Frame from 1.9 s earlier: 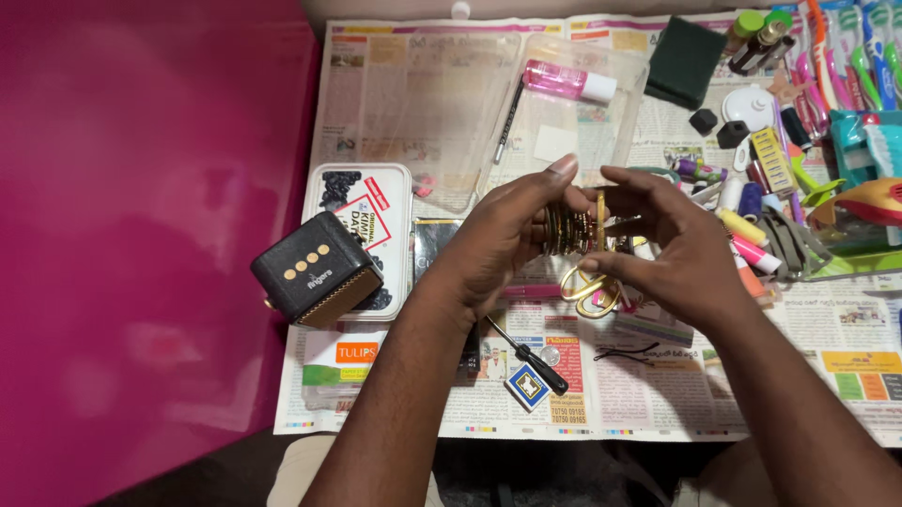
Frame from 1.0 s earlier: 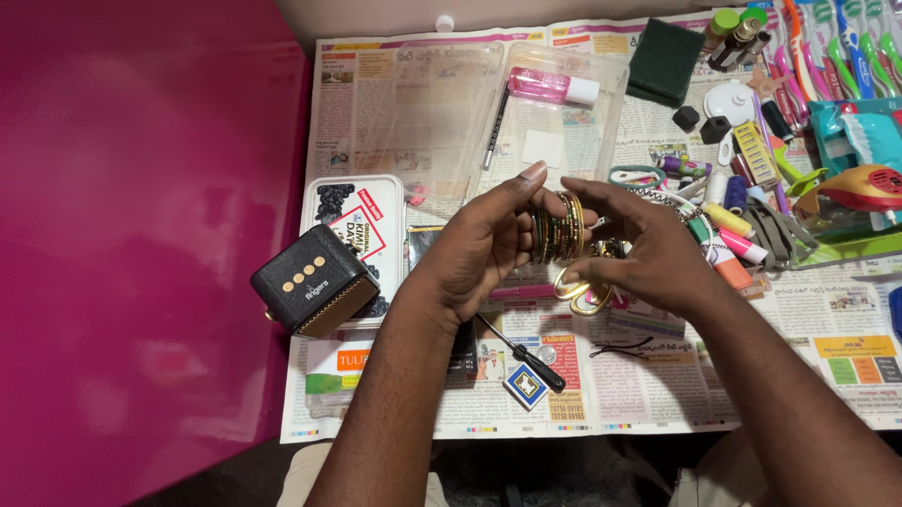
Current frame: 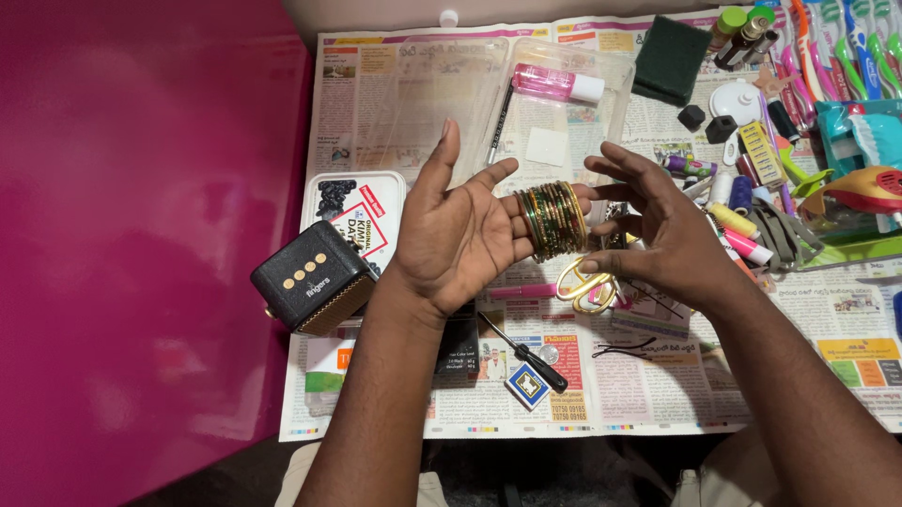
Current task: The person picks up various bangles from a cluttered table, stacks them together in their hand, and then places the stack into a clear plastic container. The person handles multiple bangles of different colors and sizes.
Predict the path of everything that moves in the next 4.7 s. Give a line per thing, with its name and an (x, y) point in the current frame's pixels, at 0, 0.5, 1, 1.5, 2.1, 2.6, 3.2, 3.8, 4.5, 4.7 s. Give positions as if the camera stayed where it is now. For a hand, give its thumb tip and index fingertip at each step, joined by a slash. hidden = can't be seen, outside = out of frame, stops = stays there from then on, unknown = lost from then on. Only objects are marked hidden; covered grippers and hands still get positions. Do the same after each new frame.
stack of green patterned bangles: (550, 220) (548, 220) (573, 243) (577, 249) (564, 250) (555, 248) (581, 218) (505, 172) (491, 180) (485, 177)
stack of gold bangles: (574, 215) (570, 211) (593, 243) (600, 251) (583, 250) (575, 248) (603, 215) (518, 162) (517, 170) (516, 173)
left hand: (441, 129)/(522, 161) (431, 130)/(531, 170) (508, 144)/(552, 163) (488, 140)/(562, 169) (516, 155)/(541, 180) (524, 167)/(551, 187) (464, 149)/(477, 159) (419, 167)/(413, 156) stops
right hand: (587, 266)/(604, 148) (585, 269)/(599, 148) (564, 311)/(563, 175) (545, 306)/(546, 207) (533, 300)/(540, 215) (532, 294)/(541, 212) (559, 255)/(578, 183) (511, 196)/(542, 165) (491, 197)/(521, 193) (485, 190)/(520, 194)

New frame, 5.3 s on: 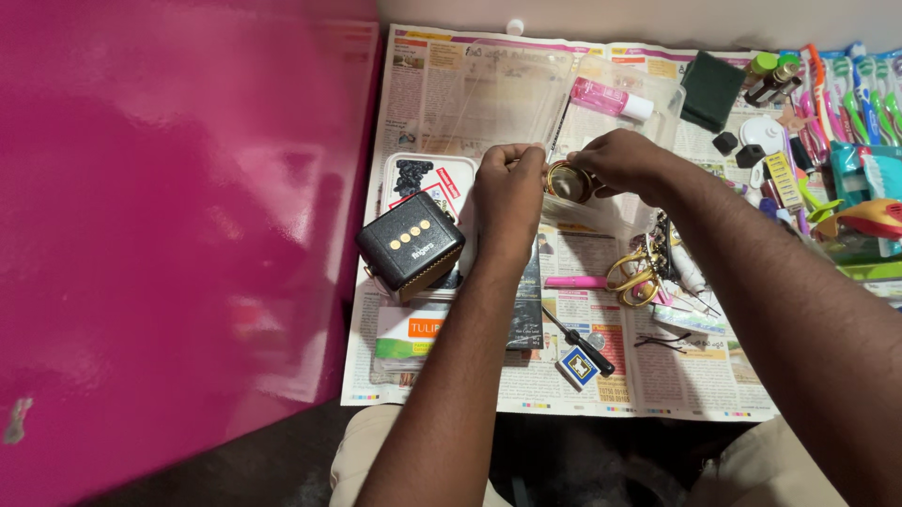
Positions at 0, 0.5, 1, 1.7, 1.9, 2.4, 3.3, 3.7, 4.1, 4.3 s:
stack of gold bangles: (569, 180) (565, 179) (565, 179) (570, 177) (572, 179) (590, 168) (611, 199) (615, 205) stops
left hand: (538, 152)/(533, 153) (531, 146)/(527, 152) (536, 160)/(533, 144) (532, 147)/(523, 135) (533, 148)/(524, 135) (532, 148)/(521, 137) (533, 147)/(523, 137) (541, 153)/(533, 142) (598, 207)/(604, 187) (609, 216)/(614, 201)
right hand: (569, 158)/(574, 170) (590, 150)/(589, 152) (584, 162)/(601, 145) (581, 174)/(588, 161) (581, 175)/(587, 162) (603, 161)/(610, 150) (615, 199)/(620, 183) (658, 182)/(666, 151) (764, 244)/(778, 240) (746, 242)/(762, 236)

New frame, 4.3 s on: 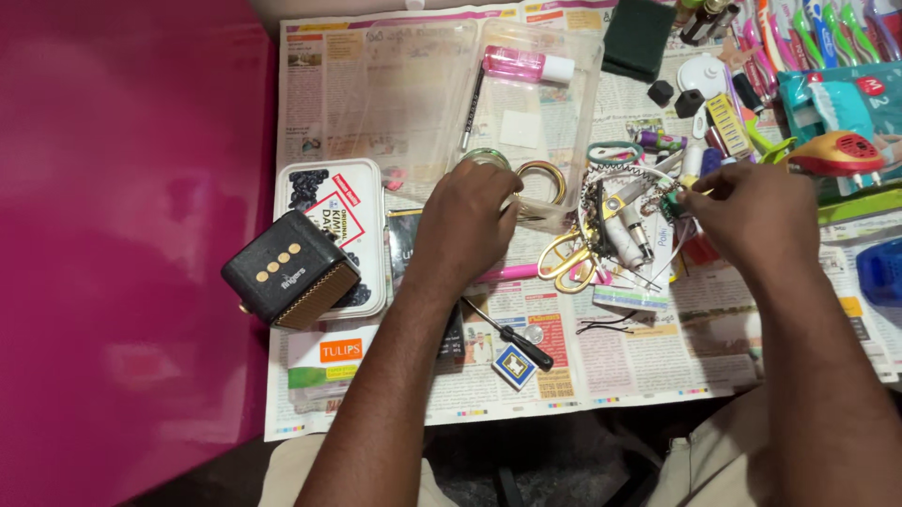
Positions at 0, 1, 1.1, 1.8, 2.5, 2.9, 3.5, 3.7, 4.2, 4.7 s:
black wavy headband: (620, 169) (620, 169) (627, 172) (709, 73) (631, 79) (590, 82) (583, 83) (579, 79) (564, 75) (585, 102)
white headband: (653, 172) (653, 172) (653, 172) (653, 172) (653, 172) (653, 172) (677, 200) (679, 188) (726, 96) (619, 108)
left hand: (517, 206)/(518, 189) (515, 199)/(511, 188) (516, 198)/(512, 188) (551, 202)/(543, 182) (581, 195)/(574, 175) (561, 196)/(566, 190) (529, 175)/(547, 170) (527, 173)/(545, 171) (514, 166)/(531, 167) (540, 182)/(563, 184)
right hand: (686, 204)/(705, 194) (690, 177)/(703, 163) (663, 182)/(679, 163) (741, 121)/(751, 117) (699, 113)/(707, 105) (645, 139)/(645, 126) (655, 179)/(671, 175) (674, 173)/(684, 173) (782, 116)/(777, 100) (649, 124)/(652, 102)

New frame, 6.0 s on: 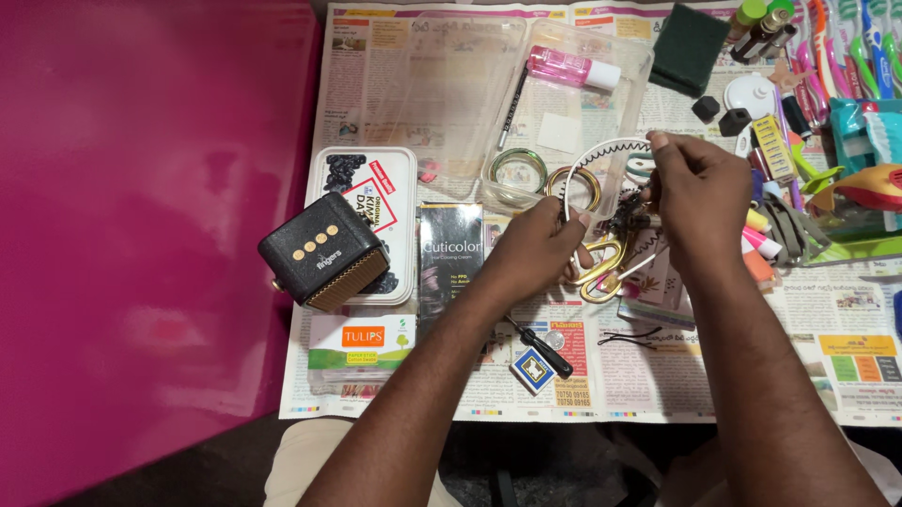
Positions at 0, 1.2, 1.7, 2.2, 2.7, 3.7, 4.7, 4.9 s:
black wavy headband: (613, 148) (593, 84) (573, 52) (571, 87) stops
white headband: (613, 142) (675, 23) (572, 25) (569, 82) (561, 82) stops
small bottle with black cap: (662, 242) (662, 242) (662, 242) (662, 242) (664, 227) (670, 198) (556, 119) (556, 119)
left hand: (584, 221)/(572, 235) (516, 138)/(517, 125) (487, 123)/(499, 120) (480, 119)/(495, 123) (482, 121)/(495, 122) (539, 175)/(536, 165) stops
right hand: (655, 141)/(648, 141) (637, 136)/(636, 136) (601, 95)/(609, 102) (599, 122)/(633, 114) (606, 104)/(624, 89) (680, 212)/(677, 187) (645, 211)/(660, 172) (653, 207)/(637, 178)

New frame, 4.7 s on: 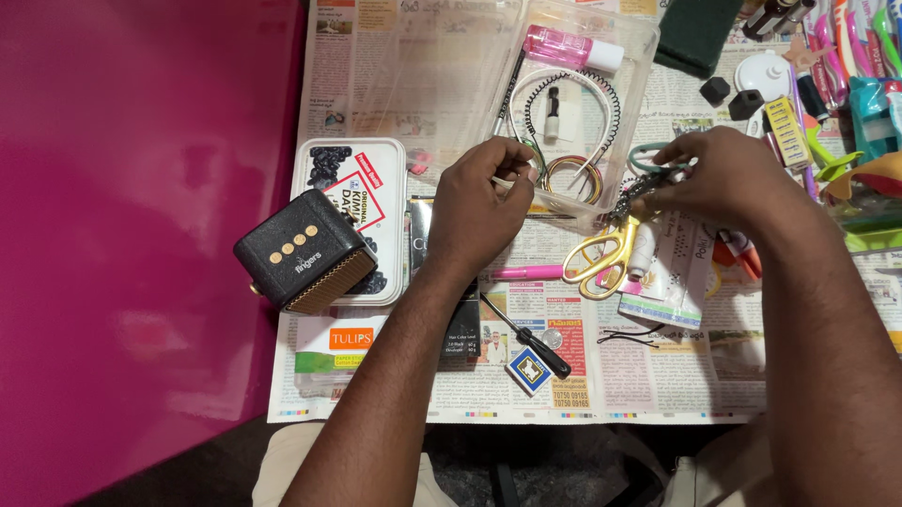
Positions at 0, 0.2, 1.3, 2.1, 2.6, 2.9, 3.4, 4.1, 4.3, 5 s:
teal hair tie: (650, 158) (649, 157) (675, 142) (565, 98) stops
black hair clip: (636, 193) (636, 193) (636, 193) (678, 68) (606, 101) (581, 109) stops
small metal chain trinket: hidden hidden (666, 193) (666, 193) (666, 191) (667, 190) (668, 188) (700, 138) (727, 84) (621, 79)
right hand: (650, 207)/(666, 166) (658, 204)/(642, 172) (699, 117)/(689, 120) (668, 102)/(679, 90) (612, 121)/(628, 110) (632, 92)/(642, 94) (689, 191)/(694, 177) (716, 142)/(717, 140) (741, 82)/(731, 79) (633, 87)/(637, 70)

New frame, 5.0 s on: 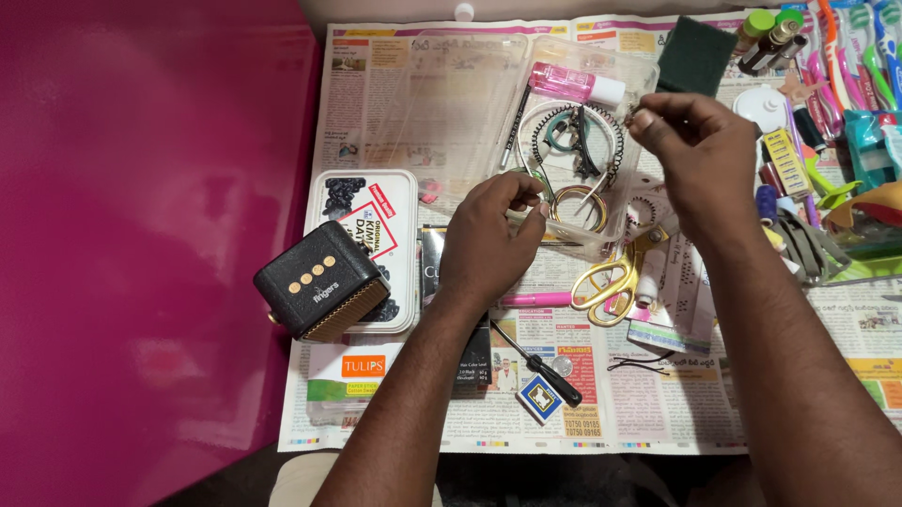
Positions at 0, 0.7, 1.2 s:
small metal chain trinket: (630, 115) (603, 139) (603, 139)
orange, white and green wristband: (767, 269) (767, 269) (799, 256)
right hand: (641, 122)/(644, 105) (746, 223)/(792, 215) (773, 259)/(811, 249)

